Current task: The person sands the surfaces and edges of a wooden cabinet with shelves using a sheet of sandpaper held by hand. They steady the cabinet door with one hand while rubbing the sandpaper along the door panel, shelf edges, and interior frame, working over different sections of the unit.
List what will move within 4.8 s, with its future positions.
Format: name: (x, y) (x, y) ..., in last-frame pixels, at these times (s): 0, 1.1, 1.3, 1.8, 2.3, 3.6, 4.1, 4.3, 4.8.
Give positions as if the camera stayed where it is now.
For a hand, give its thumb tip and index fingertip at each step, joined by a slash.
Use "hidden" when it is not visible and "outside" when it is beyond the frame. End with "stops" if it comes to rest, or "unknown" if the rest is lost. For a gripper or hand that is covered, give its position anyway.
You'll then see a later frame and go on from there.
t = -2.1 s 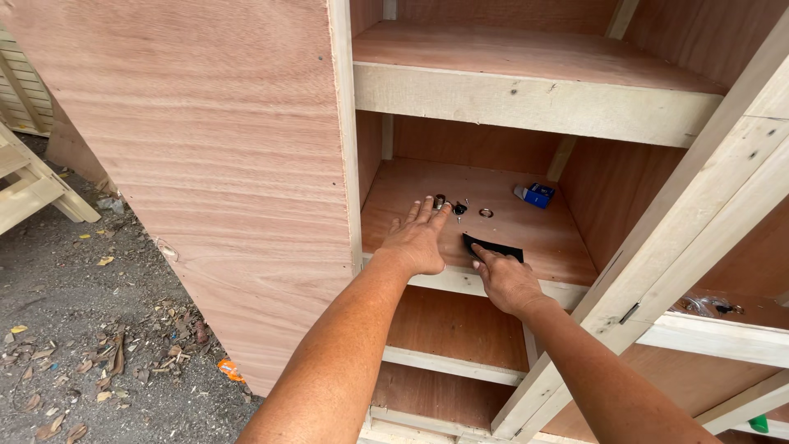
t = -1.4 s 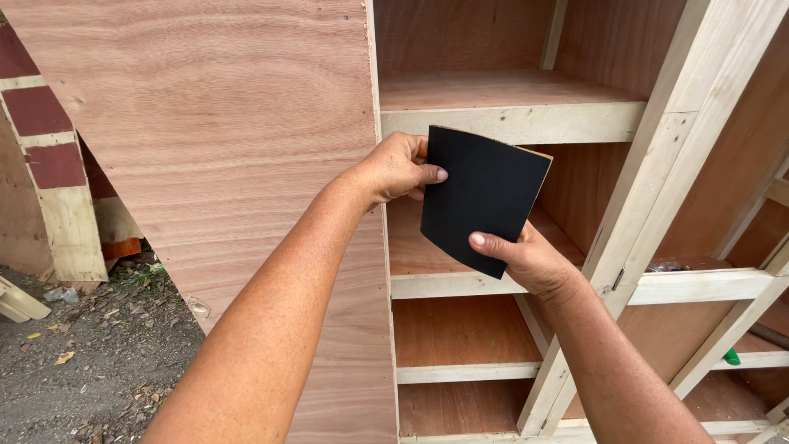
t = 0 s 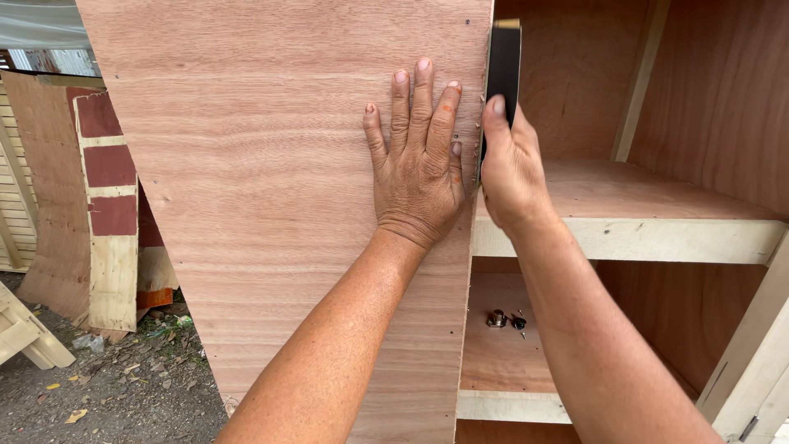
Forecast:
black sandpaper sheet: (503, 76) (504, 38) (500, 43) (514, 9) (516, 5) (468, 36) (475, 30) (478, 121) (467, 236)
left hand: (452, 143)/(452, 84) (464, 150)/(461, 85) (468, 147)/(460, 84) (466, 151)/(458, 88) (436, 154)/(457, 96) (430, 161)/(430, 100) (409, 124)/(417, 55) (399, 126)/(416, 54) (396, 132)/(416, 53)
right hand: (498, 103)/(473, 85) outside outside outside outside (452, 68)/outside (456, 72)/outside (460, 175)/(480, 114) (453, 269)/(465, 219)

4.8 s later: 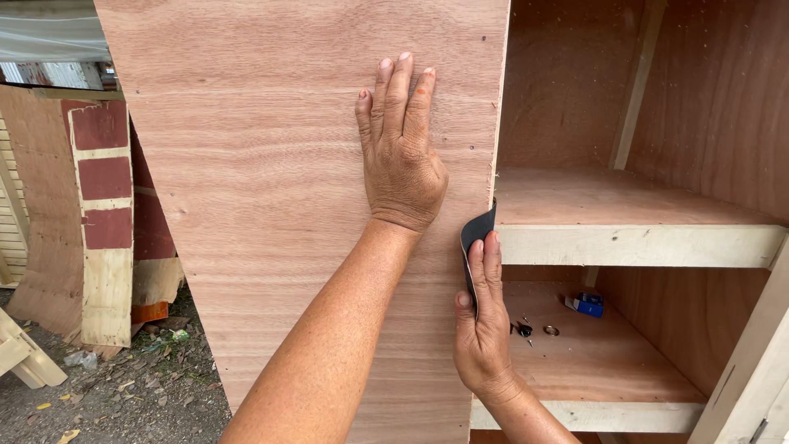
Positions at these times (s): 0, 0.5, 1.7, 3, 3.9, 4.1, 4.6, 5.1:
black sandpaper sheet: (476, 244) (474, 282) (520, 280) (504, 264) (512, 176) (506, 255) (513, 175) (524, 108)
plywood cabinet door: (314, 207) (316, 208) (311, 204) (311, 206) (311, 208) (318, 206) (323, 210) (332, 212)
left hand: (405, 141)/(426, 65) (405, 141)/(430, 70) (498, 200)/(531, 209) (487, 159)/(499, 107) (484, 154)/(487, 108) (472, 146)/(466, 98) (476, 151)/(472, 109) (478, 153)/(474, 109)
right hand: (461, 276)/(473, 227) (466, 312)/(464, 259) (547, 274)/(514, 271) (503, 245)/(479, 239) (526, 154)/(486, 162) (509, 220)/(484, 211) (509, 156)/(498, 124) (522, 99)/(503, 69)

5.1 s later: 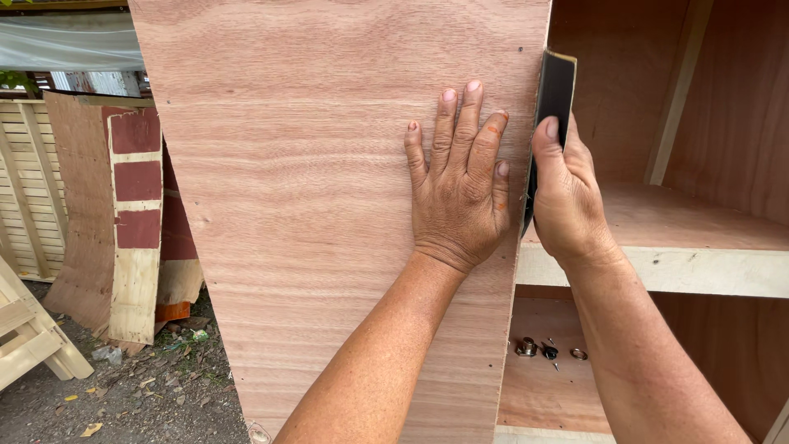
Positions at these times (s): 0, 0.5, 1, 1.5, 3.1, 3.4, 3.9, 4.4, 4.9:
black sandpaper sheet: (552, 117) (562, 59) (566, 47) (569, 46) (523, 40) (513, 115) (498, 228) (502, 283) (499, 304)
left hand: (501, 162)/(499, 117) (503, 164)/(503, 115) (505, 165)/(504, 114) (513, 166)/(507, 114) (452, 160)/(469, 95) (450, 167)/(475, 99) (439, 156)/(469, 97) (427, 152)/(466, 101) (433, 155)/(467, 104)
right hand: (551, 107)/(531, 76) (563, 26)/outside outside outside (503, 73)/outside outside (491, 274)/(503, 225) (480, 310)/(515, 260) (477, 324)/(515, 276)

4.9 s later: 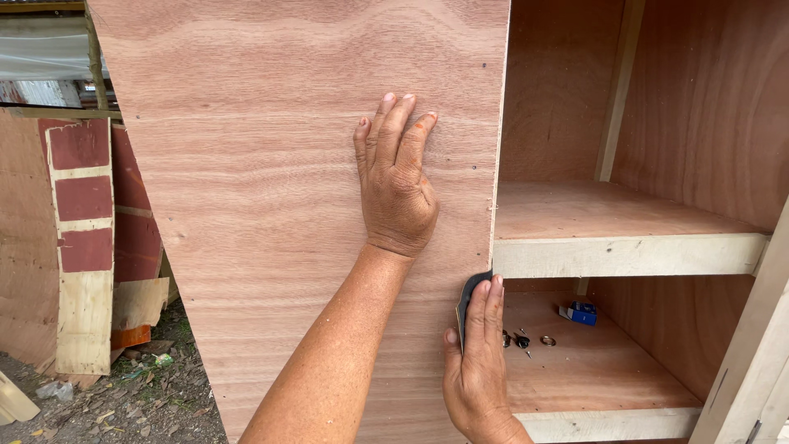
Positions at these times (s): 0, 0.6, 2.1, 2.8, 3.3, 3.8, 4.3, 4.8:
black sandpaper sheet: (472, 302) (484, 216) (511, 80) (523, 53) (532, 37) (541, 22) outside outside
plywood cabinet door: (314, 234) (314, 233) (318, 233) (333, 234) (336, 234) (341, 232) (360, 226) (370, 229)
left hand: (401, 164)/(430, 116) (405, 170)/(434, 117) (408, 160)/(434, 117) (419, 168)/(441, 116) (421, 172)/(446, 116) (427, 173)/(431, 111) (401, 138)/(379, 70) (413, 145)/(374, 78)
right hand: (453, 323)/(485, 275) (470, 248)/(498, 201) (479, 127)/(494, 60) (480, 69)/outside unknown

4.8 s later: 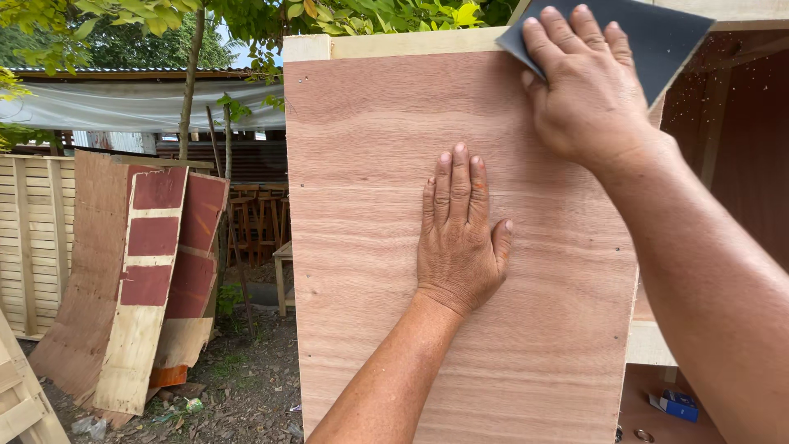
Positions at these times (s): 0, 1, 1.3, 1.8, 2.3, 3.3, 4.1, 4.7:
black sandpaper sheet: (610, 47) (471, 37) (509, 39) (525, 17) (435, 37) (533, 23) (470, 45) (423, 34)
plywood cabinet door: (459, 296) (498, 283) (494, 291) (508, 296) (518, 296) stops
left hand: (504, 217)/(473, 157) (389, 122)/(342, 72) (385, 117)/(311, 78) (382, 112)/(322, 77) (388, 114)/(341, 87) (375, 125)/(342, 88) (374, 123)/(345, 91) (367, 123)/(352, 90)
right hand: (520, 72)/(523, 19) (423, 75)/(414, 25) (465, 77)/(459, 36) (466, 56)/(466, 18) (383, 67)/(372, 31) (479, 50)/(480, 16) (410, 47)/(416, 18) (377, 69)/(370, 23)

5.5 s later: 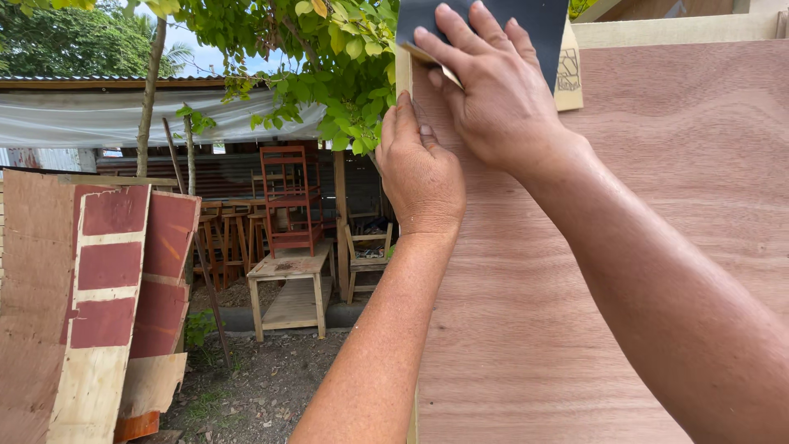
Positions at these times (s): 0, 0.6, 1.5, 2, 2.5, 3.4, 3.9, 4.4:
black sandpaper sheet: (487, 37) (577, 31) (755, 40) (674, 44) (737, 67) outside outside outside
plywood cabinet door: (610, 306) (605, 311) (588, 321) (553, 307) (533, 287) (506, 280) (547, 270) (553, 277)
left hand: (424, 126)/(402, 92) (433, 120)/(401, 89) (465, 117)/(407, 70) (545, 92)/(529, 25) (545, 73)/(528, 19) (633, 57)/(606, 1) (670, 59)/(642, 18) (672, 58)/(650, 2)
right hand: (428, 70)/(415, 27) (515, 40)/(514, 15) (632, 37)/(630, 4) (628, 94)/(606, 51) (664, 100)/(659, 33) (738, 36)/outside (779, 87)/outside outside

